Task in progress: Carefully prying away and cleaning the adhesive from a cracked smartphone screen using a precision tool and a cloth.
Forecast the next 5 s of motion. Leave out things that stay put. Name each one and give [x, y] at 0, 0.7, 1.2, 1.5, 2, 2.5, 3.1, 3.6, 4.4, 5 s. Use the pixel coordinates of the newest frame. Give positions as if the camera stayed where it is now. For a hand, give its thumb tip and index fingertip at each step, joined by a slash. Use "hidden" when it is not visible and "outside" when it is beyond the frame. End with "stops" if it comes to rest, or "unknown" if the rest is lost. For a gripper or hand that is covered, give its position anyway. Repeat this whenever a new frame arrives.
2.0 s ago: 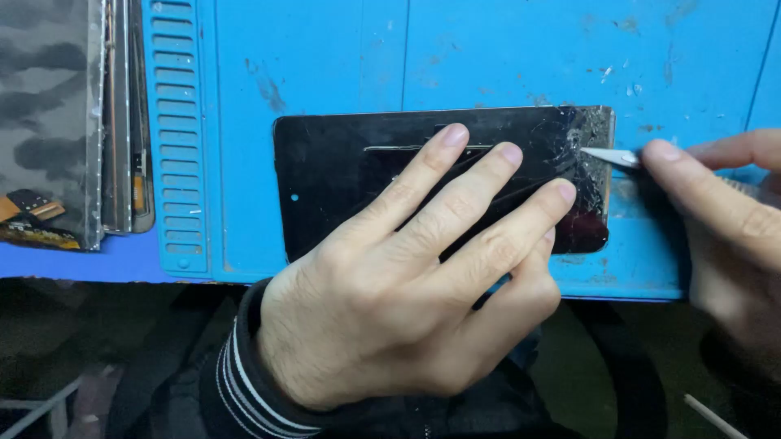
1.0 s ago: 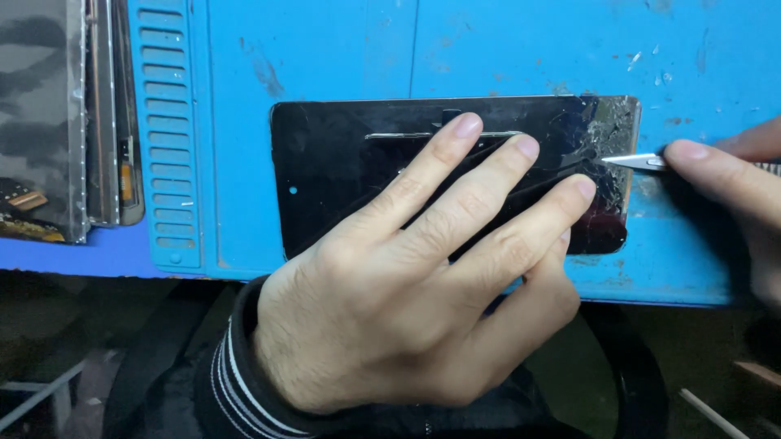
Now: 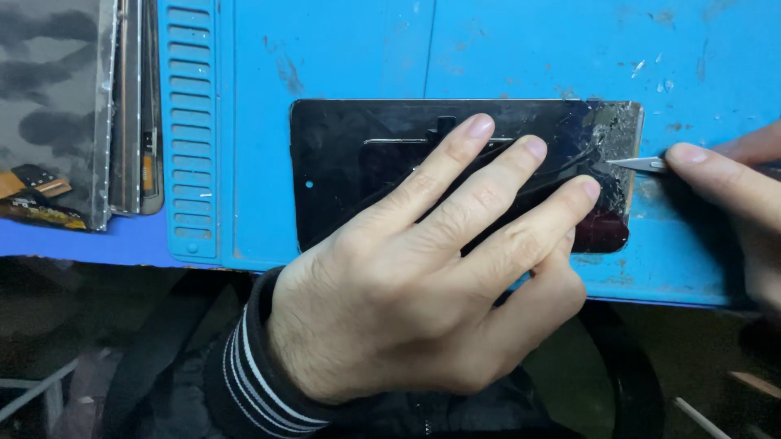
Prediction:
metal scalpel: [655, 165] [660, 161] [652, 163] [648, 160] [658, 160] [670, 167] [641, 164] [633, 172] stops
left hand: [568, 242]/[540, 254] [567, 244]/[531, 256] [565, 243]/[527, 262] [563, 245]/[527, 262] [564, 248]/[532, 267] [558, 241]/[527, 259] [554, 246]/[532, 258] [556, 253]/[534, 270] [551, 247]/[524, 261] [547, 251]/[520, 265]
right hand: [693, 200]/[670, 154] [707, 176]/[680, 150] [710, 178]/[667, 157] [707, 175]/[671, 160] [695, 189]/[703, 159] [732, 209]/[702, 159] [674, 225]/[653, 166] [679, 228]/[635, 176] [655, 236]/[642, 183] [658, 231]/[641, 182]

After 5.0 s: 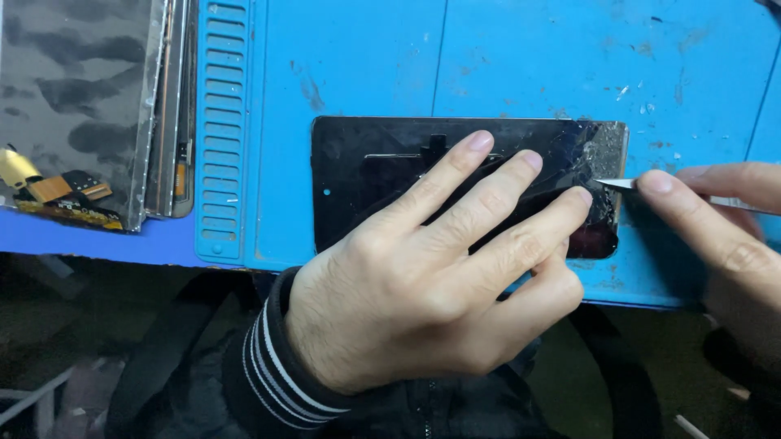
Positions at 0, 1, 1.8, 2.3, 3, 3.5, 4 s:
metal scalpel: [630, 184] [627, 181] [639, 169] [662, 171] [627, 173] [624, 174] [652, 170]
left hand: [558, 249]/[533, 261] [554, 252]/[529, 264] [556, 264]/[532, 276] [563, 256]/[541, 269] [553, 262]/[537, 272] stops
right hand: [658, 239]/[642, 191] [665, 238]/[634, 190] [718, 244]/[655, 176] [707, 272]/[681, 175] [708, 251]/[640, 182] [689, 247]/[635, 183] [680, 246]/[670, 161]

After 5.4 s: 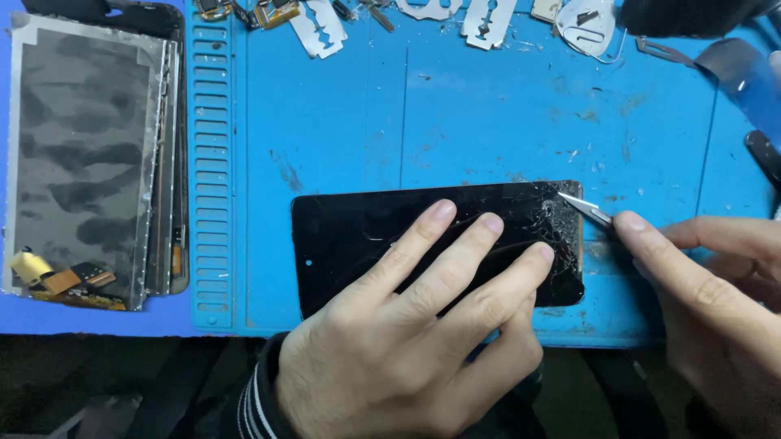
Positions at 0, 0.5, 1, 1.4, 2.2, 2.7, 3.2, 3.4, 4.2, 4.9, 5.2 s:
metal scalpel: [604, 218] [607, 216] [597, 210] [619, 212] [601, 213] [604, 209] [594, 205] [590, 202] [586, 194] [595, 201] [590, 203]
right hand: [655, 273]/[626, 234] [675, 271]/[627, 233] [647, 267]/[615, 222] [695, 289]/[638, 218] [664, 277]/[618, 225] [666, 291]/[619, 224] [641, 269]/[601, 220] [634, 268]/[604, 216] [664, 241]/[599, 202] [650, 255]/[615, 212] [655, 269]/[609, 216]

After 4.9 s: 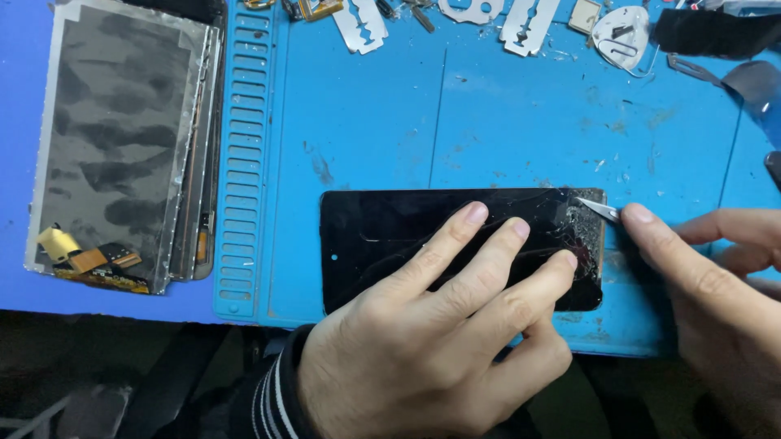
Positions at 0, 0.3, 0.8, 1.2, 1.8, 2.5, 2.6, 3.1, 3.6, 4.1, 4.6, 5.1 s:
metal scalpel: [613, 215] [609, 216] [606, 209] [606, 201] [610, 186] [627, 224] [624, 222] [618, 227] [656, 267] [641, 312] [650, 265] [697, 223]
left hand: [545, 310]/[531, 321] [543, 312]/[534, 320] [543, 315]/[533, 319] [541, 313]/[523, 324] [539, 311]/[527, 323] [544, 307]/[532, 324] [544, 311]/[530, 322] [548, 310]/[526, 327] [553, 326]/[521, 339] [553, 330]/[525, 342] [556, 336]/[535, 343] [557, 342]/[528, 347]
right hand: [666, 270]/[634, 226] [671, 284]/[629, 229] [670, 256]/[626, 220] [688, 264]/[628, 206] [682, 206]/[623, 186] [694, 300]/[641, 238] [670, 279]/[643, 237] [659, 300]/[633, 249] [663, 259]/[659, 218] [611, 257]/[592, 212] [621, 221]/[631, 197] [627, 201]/[653, 187]

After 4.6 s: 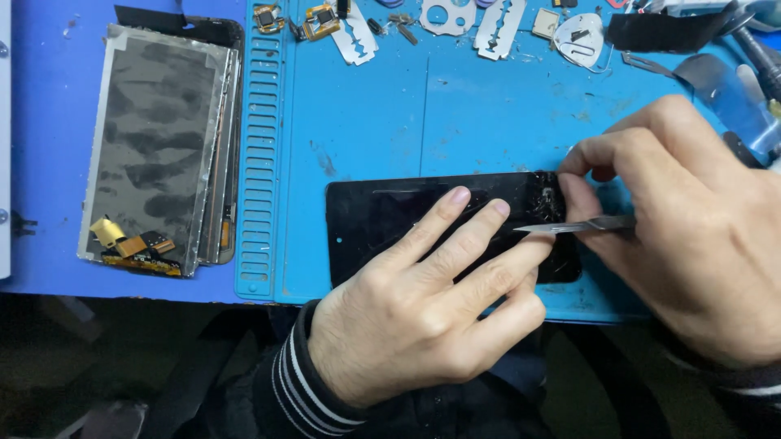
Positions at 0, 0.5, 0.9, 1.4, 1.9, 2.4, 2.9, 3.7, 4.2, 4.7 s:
metal scalpel: [610, 223] [649, 184] [678, 181] [666, 201] [632, 207] [602, 209] [603, 207] [588, 208] stops
right hand: [583, 187]/[588, 163] [589, 171]/[609, 155] [631, 150]/[624, 124] [684, 235]/[666, 170] [651, 248]/[635, 185] [646, 261]/[613, 206] [652, 270]/[618, 213] [652, 268]/[595, 199] [648, 262]/[608, 213] [640, 273]/[595, 209]

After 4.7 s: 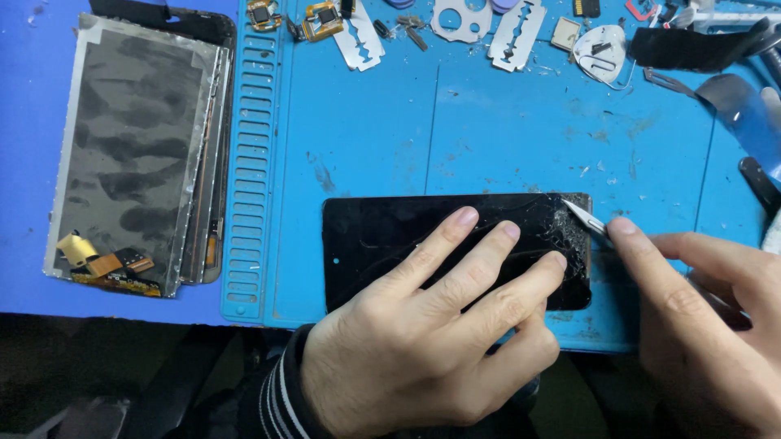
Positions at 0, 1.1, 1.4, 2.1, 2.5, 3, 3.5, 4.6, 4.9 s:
metal scalpel: [599, 227] [592, 214] [592, 214] [590, 219] [590, 217] [590, 214] [586, 208] [592, 196] [603, 198]
right hand: [655, 296]/[612, 230] [667, 271]/[597, 215] [659, 274]/[595, 216] [668, 252]/[599, 212] [660, 273]/[601, 217] [651, 255]/[606, 214] [657, 266]/[596, 202] [663, 266]/[609, 198] [662, 254]/[619, 203]

